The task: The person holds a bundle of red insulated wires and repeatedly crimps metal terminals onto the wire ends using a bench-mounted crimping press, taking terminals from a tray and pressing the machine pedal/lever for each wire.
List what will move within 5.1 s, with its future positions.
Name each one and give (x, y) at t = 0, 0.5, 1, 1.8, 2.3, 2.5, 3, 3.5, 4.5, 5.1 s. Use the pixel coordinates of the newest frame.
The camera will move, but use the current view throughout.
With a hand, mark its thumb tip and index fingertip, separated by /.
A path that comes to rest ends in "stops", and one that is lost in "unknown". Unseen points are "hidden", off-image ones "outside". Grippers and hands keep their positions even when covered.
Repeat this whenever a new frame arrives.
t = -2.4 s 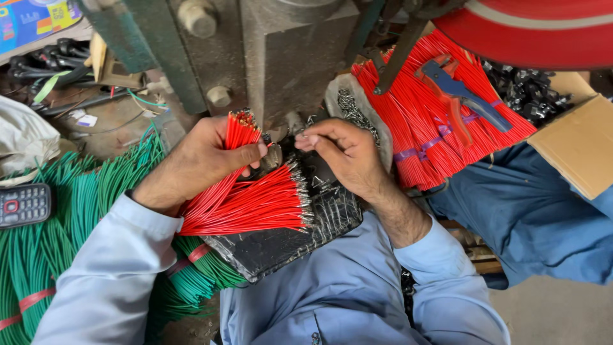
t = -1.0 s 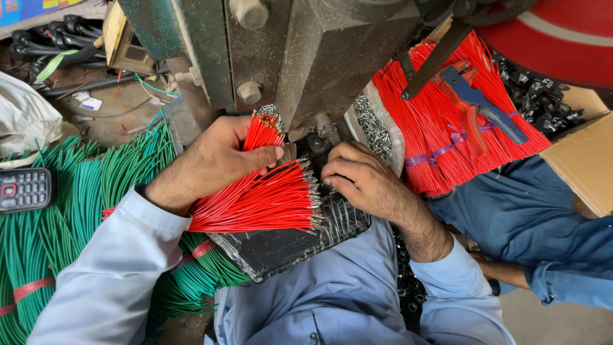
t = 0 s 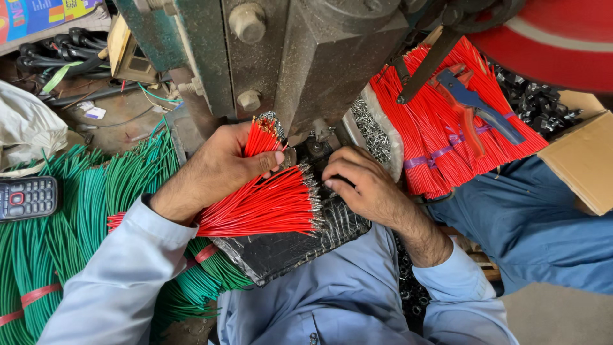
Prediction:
bundle of red wires: (247, 194) (265, 194) (272, 192) (276, 187) (274, 190) (275, 190) (272, 189) (272, 190) (281, 190) (281, 190)
left hand: (281, 158)/(277, 159) (294, 151)/(292, 152) (299, 152)/(296, 154) (304, 157)/(304, 154) (300, 153)/(300, 150) (300, 151)/(299, 151) (303, 152)/(303, 150) (299, 158)/(302, 156) (300, 153)/(297, 143) (304, 152)/(300, 141)
right hand: (331, 183)/(330, 177) (322, 145)/(321, 144) (323, 146)/(320, 145) (356, 168)/(358, 162) (327, 141)/(328, 140) (322, 146)/(324, 145) (324, 150)/(320, 143) (348, 174)/(347, 169) (328, 145)/(325, 141) (321, 143)/(321, 143)

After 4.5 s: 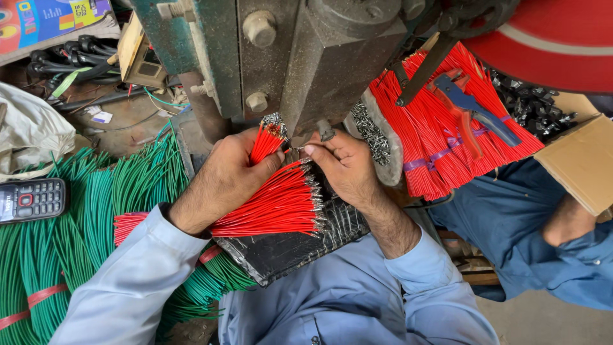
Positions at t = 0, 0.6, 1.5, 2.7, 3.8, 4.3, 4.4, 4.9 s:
left hand: (280, 156)/(277, 146) (283, 155)/(280, 144) (287, 168)/(282, 159) (280, 156)/(277, 157) (282, 160)/(279, 158) (278, 155)/(276, 160) stops
right hand: (309, 148)/(307, 144) (303, 146)/(304, 146) (338, 173)/(334, 167) (303, 149)/(306, 149) (332, 170)/(329, 166) (306, 150)/(307, 148) (304, 151)/(305, 150) (303, 151)/(302, 147)

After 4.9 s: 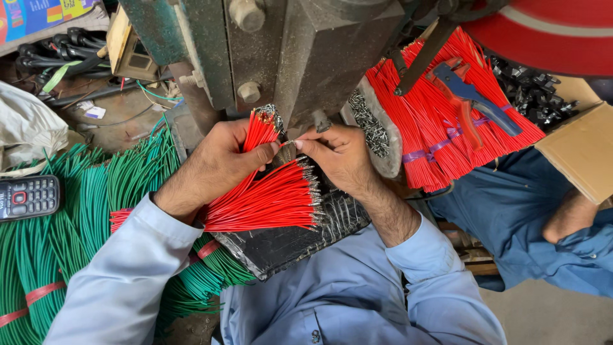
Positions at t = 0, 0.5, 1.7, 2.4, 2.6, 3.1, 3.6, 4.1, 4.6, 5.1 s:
right hand: (301, 144)/(300, 139) (335, 184)/(334, 178) (300, 144)/(299, 142) (325, 146)/(321, 145) (307, 143)/(305, 139) (299, 144)/(300, 142) (353, 189)/(343, 179) (331, 143)/(326, 141) (301, 145)/(304, 146) (302, 153)/(300, 147)

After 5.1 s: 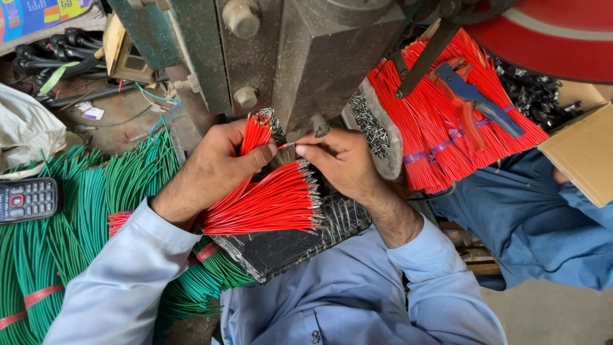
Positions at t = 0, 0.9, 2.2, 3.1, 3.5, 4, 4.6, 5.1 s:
bundle of red wires: (246, 192) (258, 195) (260, 209) (246, 199) (243, 198) stops
left hand: (277, 150)/(272, 151) (281, 163)/(279, 156) (289, 184)/(286, 175) (275, 161)/(276, 161) (274, 156)/(273, 156) (271, 152)/(270, 154) (275, 159)/(272, 163) (272, 156)/(272, 153)
right hand: (303, 154)/(301, 148) (368, 119)/(361, 112) (349, 178)/(342, 175) (328, 150)/(328, 140) (306, 142)/(304, 141) (300, 144)/(298, 144) (344, 165)/(339, 158) (336, 159)/(333, 155)

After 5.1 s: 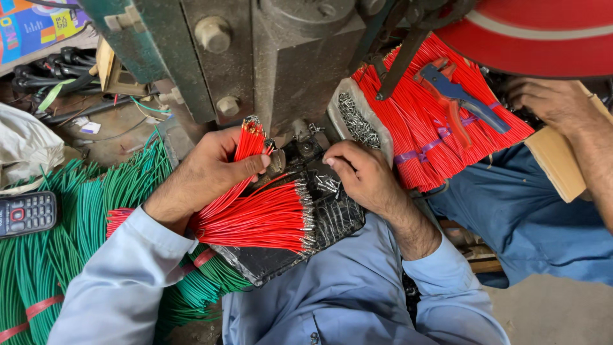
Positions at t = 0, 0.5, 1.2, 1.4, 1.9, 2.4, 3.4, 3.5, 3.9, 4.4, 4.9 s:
right hand: (331, 161)/(327, 157) (298, 149)/(292, 141) (292, 148)/(292, 147) (292, 148)/(290, 146) (316, 160)/(311, 154) (328, 172)/(328, 166) (294, 151)/(295, 150) (293, 150)/(297, 150) (299, 158)/(294, 153) (335, 179)/(330, 172) (327, 159)/(323, 154)

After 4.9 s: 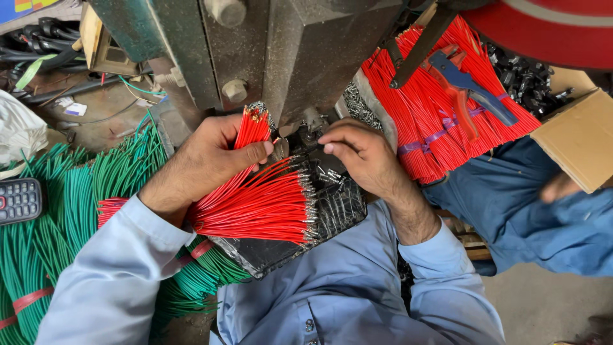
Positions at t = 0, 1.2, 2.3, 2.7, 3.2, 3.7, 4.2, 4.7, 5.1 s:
left hand: (270, 148)/(269, 151) (270, 146)/(270, 149) (271, 142)/(269, 145) (274, 151)/(273, 147) (273, 149)/(272, 146) (270, 143)/(270, 145) (270, 141)/(267, 145) (272, 144)/(273, 146) (272, 143)/(272, 137)
right hand: (329, 147)/(325, 142) (312, 151)/(306, 144) (295, 137)/(297, 137) (312, 152)/(305, 146) (338, 159)/(336, 154) (304, 137)/(300, 131) (296, 135)/(294, 134) (334, 167)/(328, 157) (332, 153)/(330, 145)

